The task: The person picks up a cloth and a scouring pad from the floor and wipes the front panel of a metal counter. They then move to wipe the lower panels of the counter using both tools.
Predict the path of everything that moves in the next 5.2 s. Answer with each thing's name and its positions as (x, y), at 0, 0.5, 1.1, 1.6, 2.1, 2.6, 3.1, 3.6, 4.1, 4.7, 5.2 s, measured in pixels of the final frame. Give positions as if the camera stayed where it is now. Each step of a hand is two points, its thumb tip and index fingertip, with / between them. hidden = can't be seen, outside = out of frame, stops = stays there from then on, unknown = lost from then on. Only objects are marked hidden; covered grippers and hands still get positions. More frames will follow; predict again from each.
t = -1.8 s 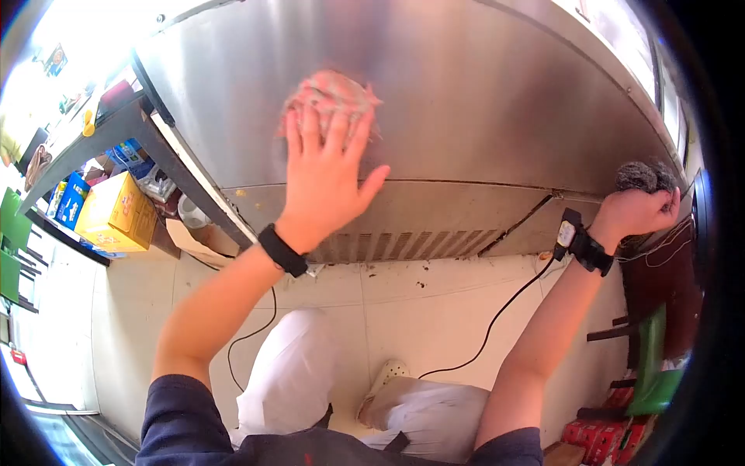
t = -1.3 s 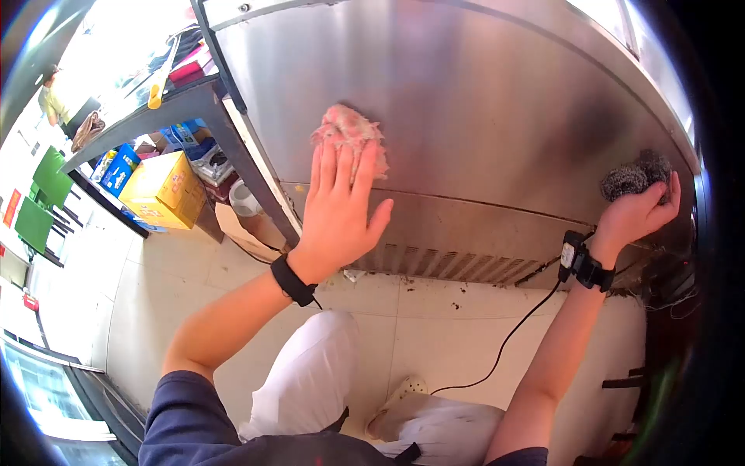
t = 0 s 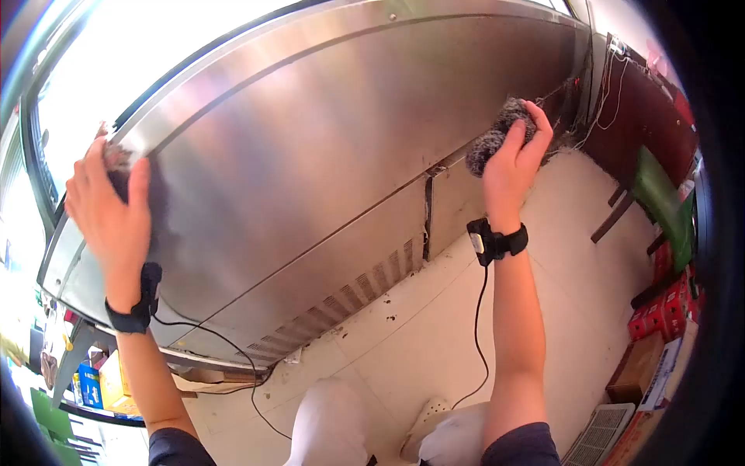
frayed pink cloth: (114, 154) (84, 196) (90, 196) (92, 180) (173, 96) (304, 87) (340, 76) (348, 85) (331, 94) (335, 128) (344, 156)
steel wool scouring pad: (498, 137) (425, 77) (386, 71) (404, 53) (388, 63) (421, 32) (428, 27) (413, 25) (393, 65) (402, 88) (419, 110)
left hand: (135, 161)/(105, 132) (97, 208)/(71, 186) (113, 208)/(76, 192) (112, 198)/(78, 176) (269, 148)/(204, 94) (368, 150)/(335, 81) (393, 143)/(367, 76) (393, 148)/(373, 87) (383, 153)/(361, 94) (382, 180)/(361, 132) (393, 200)/(371, 160)
right hand: (521, 121)/(527, 103) (414, 73)/(432, 51) (384, 88)/(378, 66) (392, 52)/(393, 33) (368, 75)/(360, 56) (409, 30)/(416, 7) (416, 28)/(419, 5) (403, 33)/(400, 10) (387, 82)/(377, 56) (391, 104)/(390, 86) (416, 109)/(412, 92)

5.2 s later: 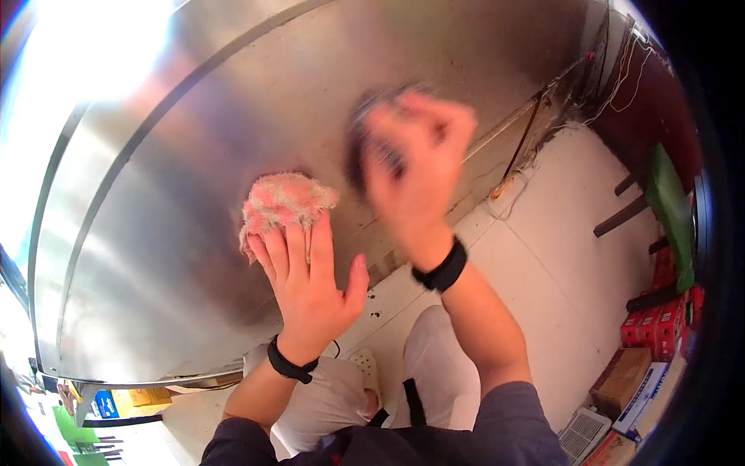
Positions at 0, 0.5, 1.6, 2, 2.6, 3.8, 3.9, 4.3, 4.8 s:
frayed pink cloth: (284, 207) (307, 216) (304, 213) (310, 211) (291, 230) (295, 225) (300, 227) (305, 232) (333, 235)
steel wool scouring pad: (390, 140) (407, 143) (381, 213) (356, 240) (377, 232) (392, 221) (402, 208) (376, 228) (407, 209)
left hand: (354, 259)/(320, 214) (365, 269)/(334, 223) (362, 285)/(309, 221) (364, 284)/(309, 216) (337, 302)/(277, 234) (342, 296)/(287, 230) (353, 295)/(301, 233) (352, 293)/(314, 245) (370, 298)/(353, 244)
right hand: (385, 133)/(376, 112) (382, 163)/(376, 146) (370, 221)/(363, 216) (348, 250)/(339, 240) (365, 237)/(368, 228) (386, 213)/(393, 202) (395, 204)/(404, 192) (378, 222)/(378, 210) (404, 198)/(409, 183)

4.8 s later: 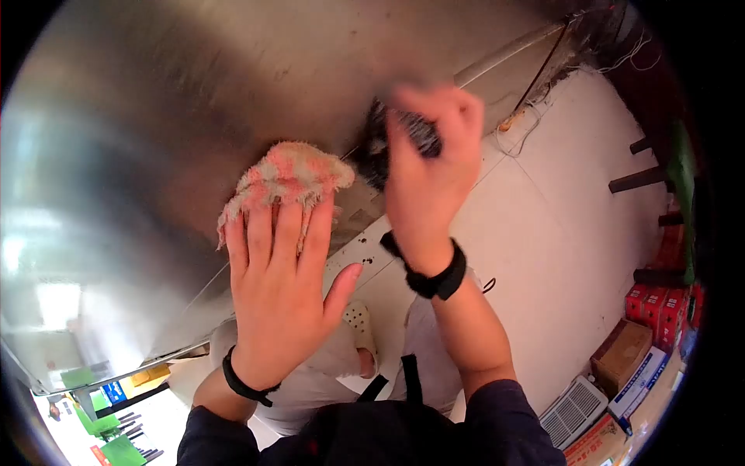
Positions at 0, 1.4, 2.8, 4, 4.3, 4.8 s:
frayed pink cloth: (285, 184) (226, 183) (204, 137) (325, 140) (311, 141) outside
steel wool scouring pad: (399, 140) (319, 176) (323, 19) (423, 185) (415, 197) (443, 172)
left hand: (346, 273)/(314, 197) (317, 269)/(261, 195) (328, 241)/(235, 140) (362, 230)/(345, 155) (353, 220)/(323, 152) (343, 104)/outside
right hand: (394, 123)/(400, 99) (314, 171)/(290, 161) (325, 37)/outside (418, 162)/(427, 151) (416, 166)/(421, 156) (423, 155)/(430, 144)

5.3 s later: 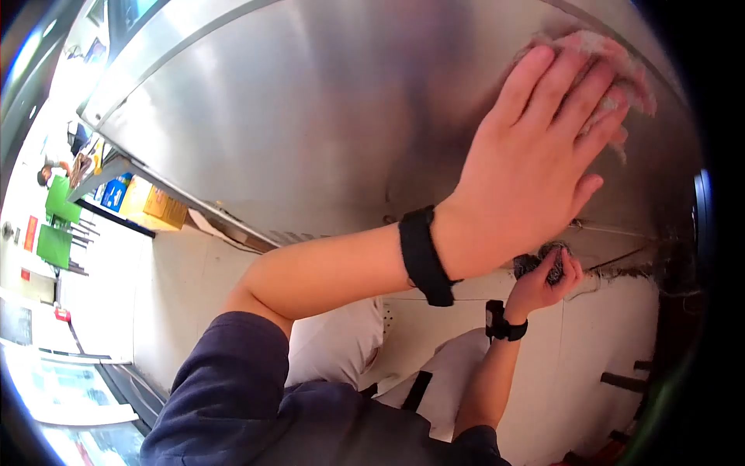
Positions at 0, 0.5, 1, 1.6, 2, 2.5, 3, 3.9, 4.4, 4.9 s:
frayed pink cloth: (594, 76) (151, 164) (141, 156) (309, 110) (525, 168) (542, 194) (532, 187) (562, 171) stops
steel wool scouring pad: (544, 266) (537, 260) (539, 252) (541, 263) (566, 283) (674, 256) (609, 210) (585, 207) (625, 208) (599, 194)
left hand: (584, 183)/(605, 109) (175, 164)/(145, 154) (167, 159)/(135, 148) (400, 204)/(326, 99) (534, 248)/(550, 171) (548, 265)/(556, 195) (531, 247)/(553, 181) (557, 265)/(567, 185) (554, 260)/(561, 187) (558, 264)/(559, 185)
right hand: (554, 251)/(562, 248) (552, 246)/(559, 243) (559, 243)/(566, 242) (549, 253)/(560, 254) (562, 274)/(575, 278) (666, 250)/(680, 241) (595, 206)/(616, 197) (568, 212)/(583, 201) (619, 211)/(633, 196) (589, 196)/(603, 185)

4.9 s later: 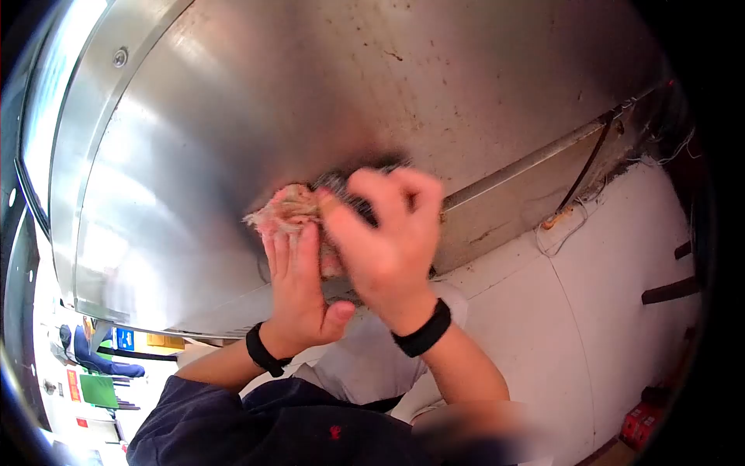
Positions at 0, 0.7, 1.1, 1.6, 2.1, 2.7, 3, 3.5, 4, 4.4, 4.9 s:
frayed pink cloth: (291, 217) (281, 213) (278, 197) (288, 189) (292, 199) (313, 200) (267, 177) (273, 197) (274, 203) (268, 194) (290, 167)
steel wool scouring pad: (355, 198) (358, 195) (360, 194) (444, 115) (446, 120) (404, 105) (338, 130) (429, 79) (379, 70) (322, 61) (453, 32)
left hand: (363, 303)/(308, 224) (380, 311)/(307, 215) (365, 301)/(278, 202) (369, 285)/(303, 192) (364, 296)/(300, 198) (377, 290)/(321, 202) (358, 281)/(276, 177) (353, 280)/(283, 197) (349, 285)/(284, 206) (356, 277)/(279, 189) (377, 250)/(308, 159)
right hand: (349, 208)/(337, 190) (332, 206)/(320, 182) (352, 193)/(338, 179) (418, 117)/(414, 91) (436, 110)/(440, 83) (392, 109)/(383, 89) (354, 141)/(329, 118) (427, 70)/(415, 35) (382, 75)/(367, 45) (329, 69)/(302, 45) (424, 36)/(423, 2)

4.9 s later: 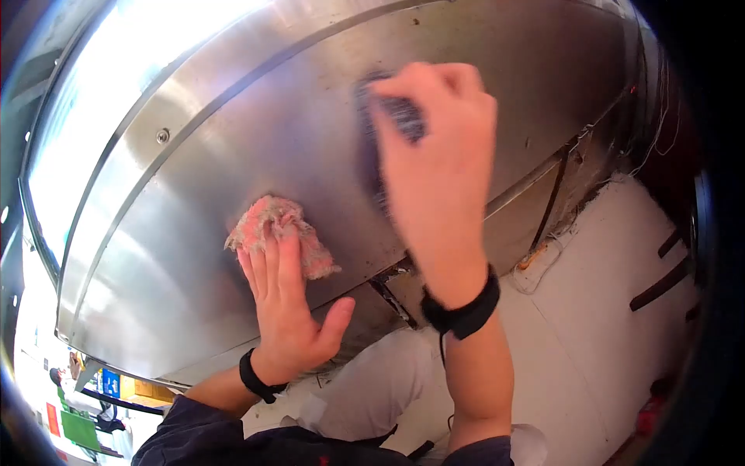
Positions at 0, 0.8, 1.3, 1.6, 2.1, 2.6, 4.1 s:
frayed pink cloth: (275, 233) (293, 225) (310, 225) (247, 182) (242, 168) (248, 160) (194, 182)
steel wool scouring pad: (391, 121) (335, 120) (413, 69) (317, 107) (393, 59) (317, 72) (395, 101)
left hand: (347, 299)/(288, 227) (369, 295)/(325, 231) (367, 297)/(325, 225) (314, 266)/(254, 170) (308, 249)/(250, 146) (288, 251)/(245, 138) (279, 249)/(193, 169)
right hand: (371, 126)/(366, 101) (332, 157)/(299, 141) (425, 62)/(415, 45) (356, 108)/(324, 81) (407, 67)/(392, 40) (323, 76)/(321, 65) (392, 93)/(395, 73)

